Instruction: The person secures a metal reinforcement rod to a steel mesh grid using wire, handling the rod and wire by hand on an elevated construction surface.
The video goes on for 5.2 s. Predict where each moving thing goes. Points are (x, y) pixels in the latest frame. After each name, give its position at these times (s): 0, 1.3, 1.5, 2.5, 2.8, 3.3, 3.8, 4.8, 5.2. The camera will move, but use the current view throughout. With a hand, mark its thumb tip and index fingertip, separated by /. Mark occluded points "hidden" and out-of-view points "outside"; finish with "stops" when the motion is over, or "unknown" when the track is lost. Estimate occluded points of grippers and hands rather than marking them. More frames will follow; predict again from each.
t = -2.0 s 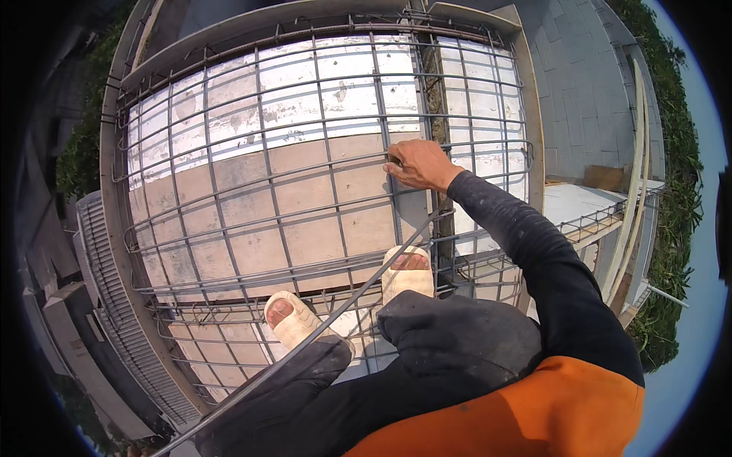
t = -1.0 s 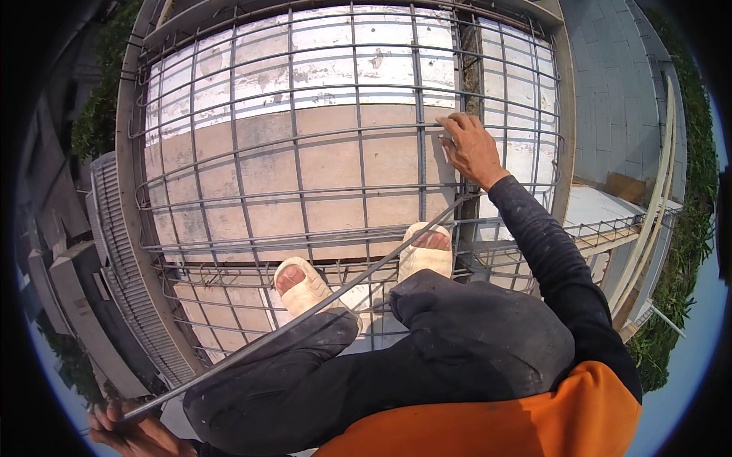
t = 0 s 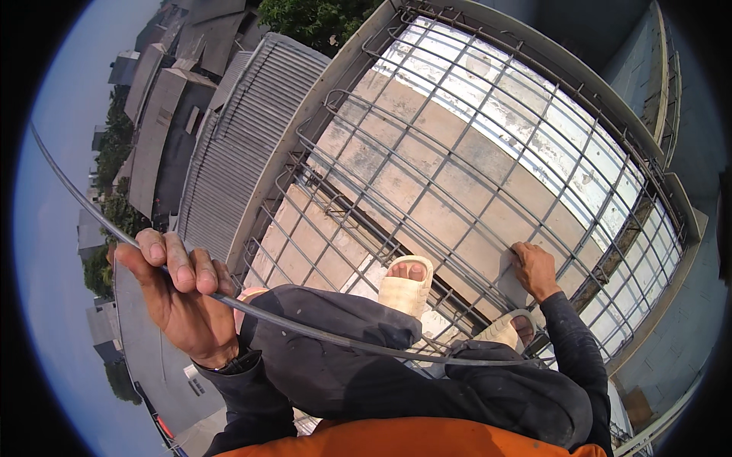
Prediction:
long hooked steel rebar rod: (274, 320) (321, 309) (324, 314) (286, 304) (296, 301) (341, 319) (376, 333) (337, 330) (355, 348)
long hooked steel rebar rod: (423, 234) (423, 234) (423, 234) (423, 234) (423, 234) (423, 234) (423, 234) (423, 234) (443, 256)
long hooked steel rebar rod: (463, 203) (518, 170) (523, 177) (501, 174) stops
left hand: (122, 259)/(154, 258) (132, 241)/(160, 242) (132, 242)/(159, 243) (133, 240)/(169, 238) (143, 225)/(183, 227) (135, 229)/(163, 235) (148, 198)/(162, 199) (140, 256)/(192, 266) (141, 253)/(172, 263)
right hand: (514, 259)/(517, 252) (535, 211)/(539, 209) (536, 213)/(540, 210) (484, 289)/(483, 283) (484, 290)/(485, 283) (479, 287)/(480, 282) (475, 294)/(477, 286) (491, 297)/(492, 286) (483, 294)/(493, 287)

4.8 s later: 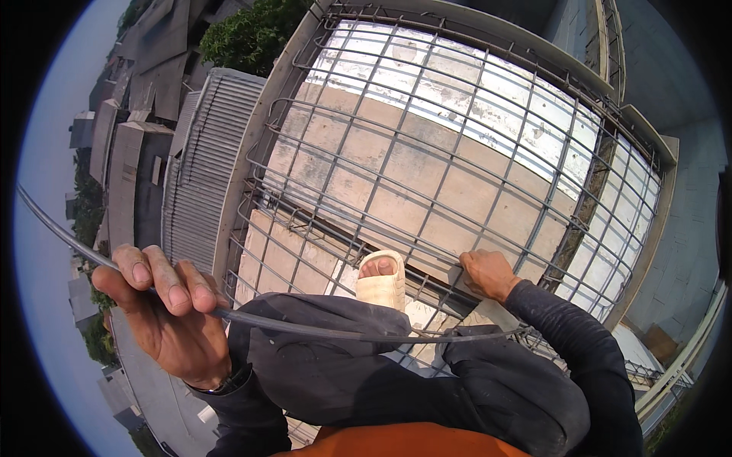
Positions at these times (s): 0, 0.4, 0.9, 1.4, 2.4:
long hooked steel rebar rod: (286, 327) (324, 348) (354, 336) (296, 339) (213, 374)
long hooked steel rebar rod: (412, 240) (416, 246) (436, 259) (621, 138) hidden
left hand: (106, 283)/(144, 283) (111, 287)/(137, 290) (111, 286)/(119, 281) (107, 284)/(129, 278) (105, 348)/(116, 345)
right hand: (469, 274)/(467, 263) (456, 272)/(466, 263) (451, 263)/(459, 260) (618, 200)/(597, 195) unknown

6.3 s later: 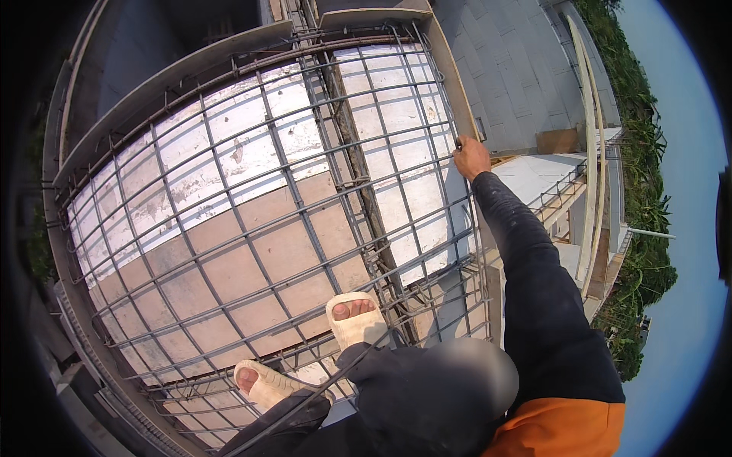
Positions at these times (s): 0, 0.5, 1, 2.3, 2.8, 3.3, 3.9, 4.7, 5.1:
long hooked steel rebar rod: hidden hidden hidden outside outside (507, 418) (472, 350) (473, 337) (476, 332)
long hooked steel rebar rod: (280, 214) (260, 181) (239, 184) hidden hidden hidden hidden hidden hidden
right hand: (459, 150)/(459, 144) (456, 152)/(458, 144) (435, 137)/(450, 122) outside outside (505, 437)/(505, 435) (476, 400)/(476, 398) (479, 390)/(483, 387) (478, 385)/(483, 381)

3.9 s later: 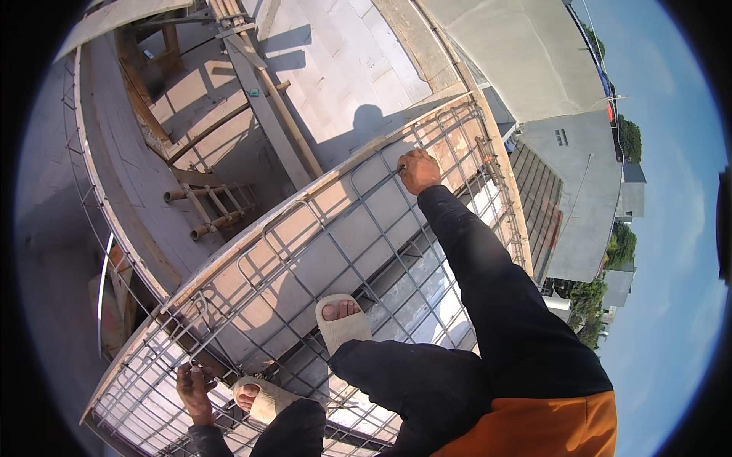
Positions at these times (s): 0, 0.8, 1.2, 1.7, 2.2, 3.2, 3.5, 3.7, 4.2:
long hooked steel rebar rod: (292, 257) (276, 239) (264, 248) (250, 290) (222, 286) (215, 279) (220, 275) (238, 256) (243, 260)
left hand: (194, 367)/(195, 364) (190, 336)/(190, 332) (190, 332)/(191, 329) (203, 342)/(204, 336) (206, 341)/(206, 339) (198, 331)/(193, 325) (194, 333)/(188, 326) (188, 335)/(189, 333) (190, 338)/(183, 332)
right hand: (403, 169)/(401, 166) (387, 160)/(384, 147) (374, 169)/(370, 154) (366, 168)/(365, 151) (307, 219)/(305, 212) (311, 207)/(308, 198) (312, 205)/(308, 200) (308, 209)/(305, 203) (310, 224)/(307, 216)

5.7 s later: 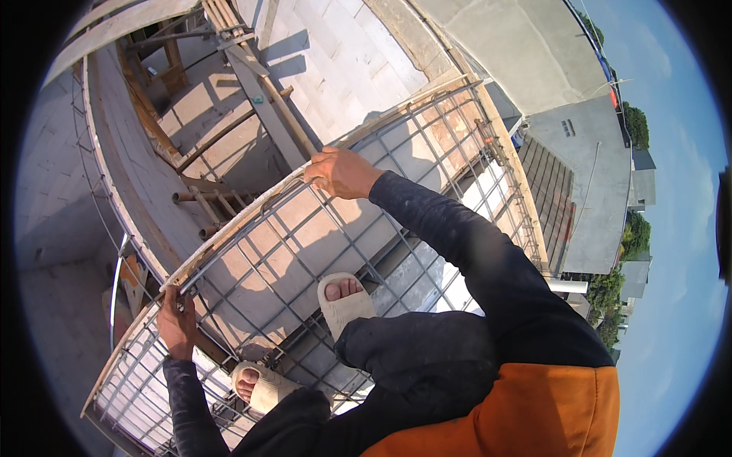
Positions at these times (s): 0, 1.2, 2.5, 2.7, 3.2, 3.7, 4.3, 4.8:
long hooked steel rebar rod: (249, 228) (243, 257) (249, 266) (243, 266) (243, 262) (238, 265) (242, 236) (244, 236)
left hand: (187, 296)/(180, 289) (187, 298)/(183, 288) (197, 307)/(193, 291) (199, 306)/(193, 287) (205, 301)/(192, 282) (198, 306)/(192, 293) (177, 300)/(181, 301) (187, 298)/(196, 304)
right hand: (317, 187)/(313, 179) (326, 198)/(323, 189) (326, 207)/(323, 199) (326, 205)/(325, 198) (324, 202)/(323, 195) (325, 201)/(323, 197) (322, 192)/(311, 188) (317, 189)/(305, 184)

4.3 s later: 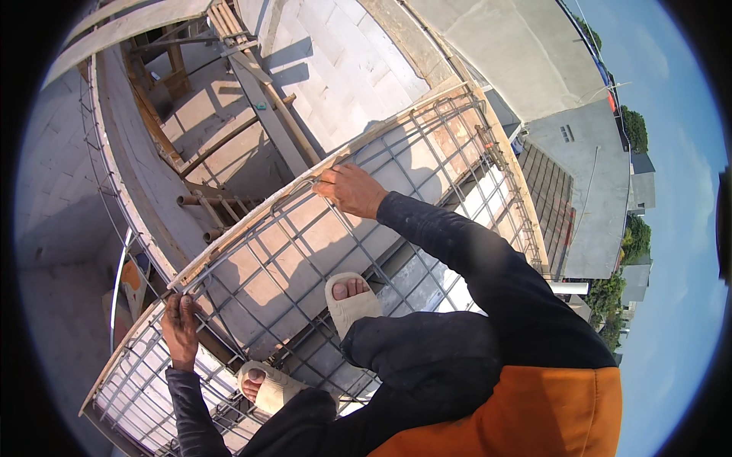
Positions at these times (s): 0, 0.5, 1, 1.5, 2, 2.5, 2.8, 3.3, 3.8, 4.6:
long hooked steel rebar rod: (252, 234) (253, 235) (244, 245) (208, 282) stops
left hand: (185, 297)/(189, 299) (195, 296)/(203, 302) (202, 290)/(204, 297) (191, 319)/(181, 308) (185, 316)/(183, 304) (184, 312)/(182, 306) (188, 313)/(182, 307) (188, 307)/(183, 301) (189, 310)/(185, 303) (183, 316)/(177, 314)
right hand: (331, 193)/(320, 189) (325, 191)/(313, 186) (322, 191)/(317, 185) (318, 188)/(312, 176) (236, 262)/(218, 257) (231, 252)/(224, 248) (229, 250)/(225, 245) (229, 260)/(223, 255) (231, 260)/(224, 255) (234, 255)/(230, 250)

